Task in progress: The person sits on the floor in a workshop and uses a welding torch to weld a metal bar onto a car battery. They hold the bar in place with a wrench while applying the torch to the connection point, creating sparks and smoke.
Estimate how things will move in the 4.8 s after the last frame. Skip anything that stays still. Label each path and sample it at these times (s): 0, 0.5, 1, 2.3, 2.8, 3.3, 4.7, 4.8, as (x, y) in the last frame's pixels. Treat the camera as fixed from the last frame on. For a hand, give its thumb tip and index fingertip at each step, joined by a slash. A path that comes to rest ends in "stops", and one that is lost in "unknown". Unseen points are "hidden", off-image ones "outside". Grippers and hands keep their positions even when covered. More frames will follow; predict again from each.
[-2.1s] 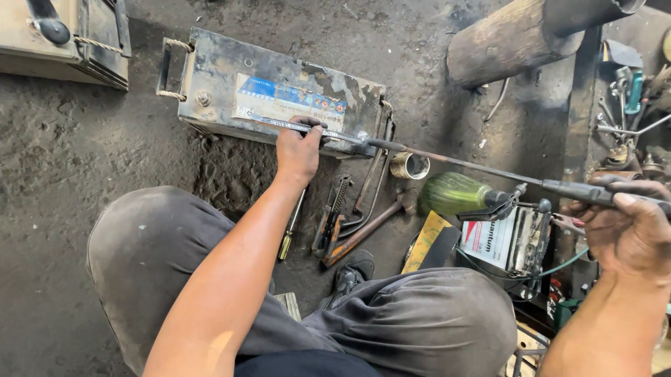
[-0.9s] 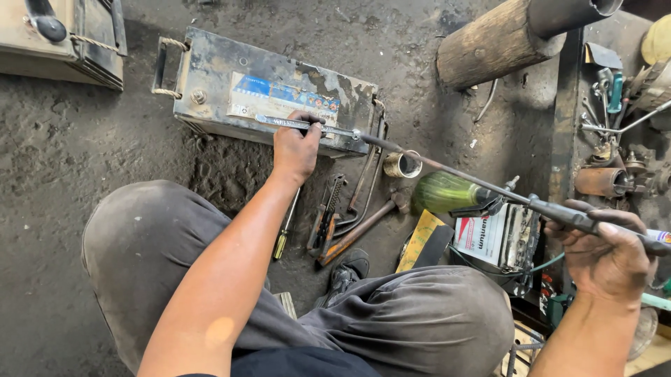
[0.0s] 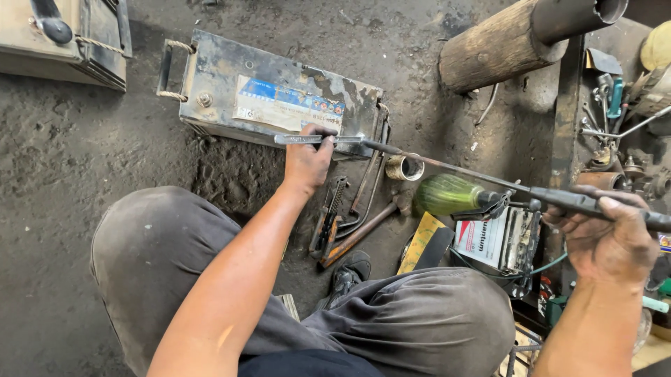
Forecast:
long soldering torch with black handle: (519, 188) (526, 161) (528, 160) (520, 173) (514, 190) (529, 208) (517, 183) (517, 183)
flat silver solder bar: (319, 139) (316, 139) (310, 138) (422, 187) (383, 205) (312, 157) (317, 152) (314, 151)
left hand: (330, 139)/(334, 137) (330, 139)/(333, 136) (322, 135)/(327, 131) (410, 191)/(418, 185) (386, 207)/(387, 201) (319, 151)/(319, 145) (322, 145)/(324, 142) (320, 143)/(323, 142)
right hand: (603, 206)/(581, 193) (614, 166)/(608, 171) (611, 161)/(610, 163) (625, 185)/(618, 176) (594, 215)/(584, 198) (618, 245)/(607, 231) (592, 205)/(585, 194) (592, 206)/(584, 193)

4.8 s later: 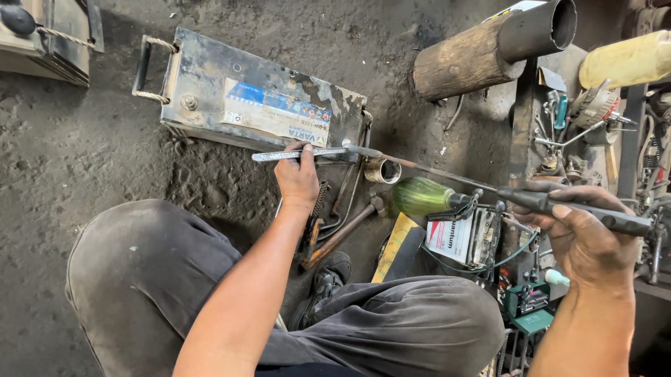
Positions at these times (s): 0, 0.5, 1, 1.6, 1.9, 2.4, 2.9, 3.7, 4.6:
right hand: (560, 211)/(553, 200) (557, 214)/(553, 202) (552, 220)/(548, 207) (551, 219)/(546, 209) (553, 220)/(545, 207) (576, 230)/(567, 217) (554, 221)/(545, 209) (540, 219)/(531, 207) (555, 224)/(543, 212)

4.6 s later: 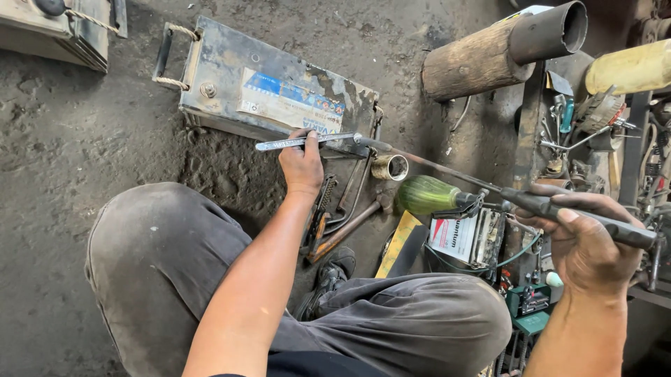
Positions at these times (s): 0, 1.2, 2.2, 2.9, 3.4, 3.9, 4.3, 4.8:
long soldering torch with black handle: (502, 192) (426, 255) (396, 245) stops
flat silver solder bar: (306, 140) (340, 23) (308, 11) (285, 7) (281, 9) (282, 9) (273, 11) (279, 8)
left hand: (313, 133)/(314, 133) (361, 13)/(372, 23) outside/(344, 37) outside/(343, 31) outside/(343, 34) outside/(330, 36) outside/(338, 32) outside/(331, 38)
right hand: (566, 216)/(555, 204) (473, 320)/(455, 295) (416, 311)/(416, 287) (424, 314)/(423, 291) (423, 308)/(421, 286) stops

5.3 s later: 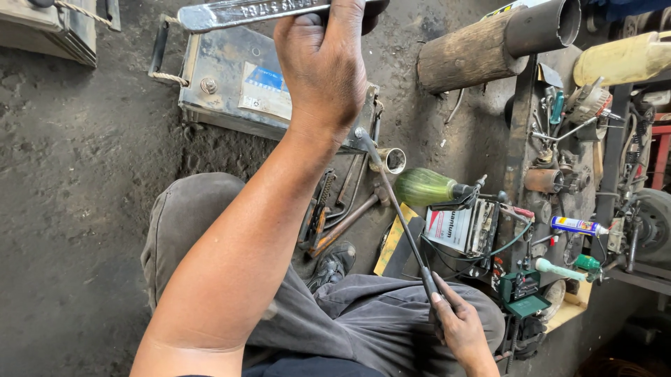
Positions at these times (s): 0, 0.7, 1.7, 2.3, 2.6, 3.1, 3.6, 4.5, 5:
long soldering torch with black handle: (407, 232) (421, 240) (486, 175) (451, 176) (450, 175) (447, 176) (451, 175) (450, 189) (446, 193)
flat silver solder bar: (302, 4) (320, 12) (399, 181) (308, 152) (309, 151) (302, 150) (297, 148) (315, 146) (320, 147)
left hand: outside/(345, 37) outside/(366, 22) (405, 179)/(404, 173) (317, 143)/(317, 141) (317, 143)/(319, 142) (310, 143)/(311, 141) (304, 139)/(304, 138) (322, 139)/(325, 137) (330, 139)/(333, 137)
right hand: (435, 295)/(430, 275) (454, 304)/(449, 285) (533, 213)/(537, 203) (501, 200)/(507, 190) (500, 200)/(507, 191) (499, 202)/(507, 195) (502, 201)/(513, 192) (501, 222)/(510, 215) (495, 227)/(504, 223)

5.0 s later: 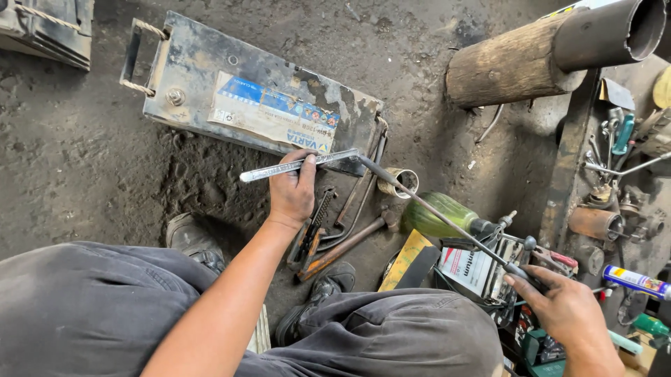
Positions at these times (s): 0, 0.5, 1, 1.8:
long soldering torch with black handle: (454, 226) (451, 231) (434, 254) (388, 263)
flat silver solder bar: (300, 164) (302, 158) (300, 155) (315, 160)
left hand: (311, 157)/(317, 153) (313, 150)/(320, 149) (308, 145)/(314, 141) (324, 154)/(328, 150)
right hand: (509, 279)/(523, 273) (504, 295)/(527, 286) (473, 342)/(489, 343) (396, 343)/(405, 340)

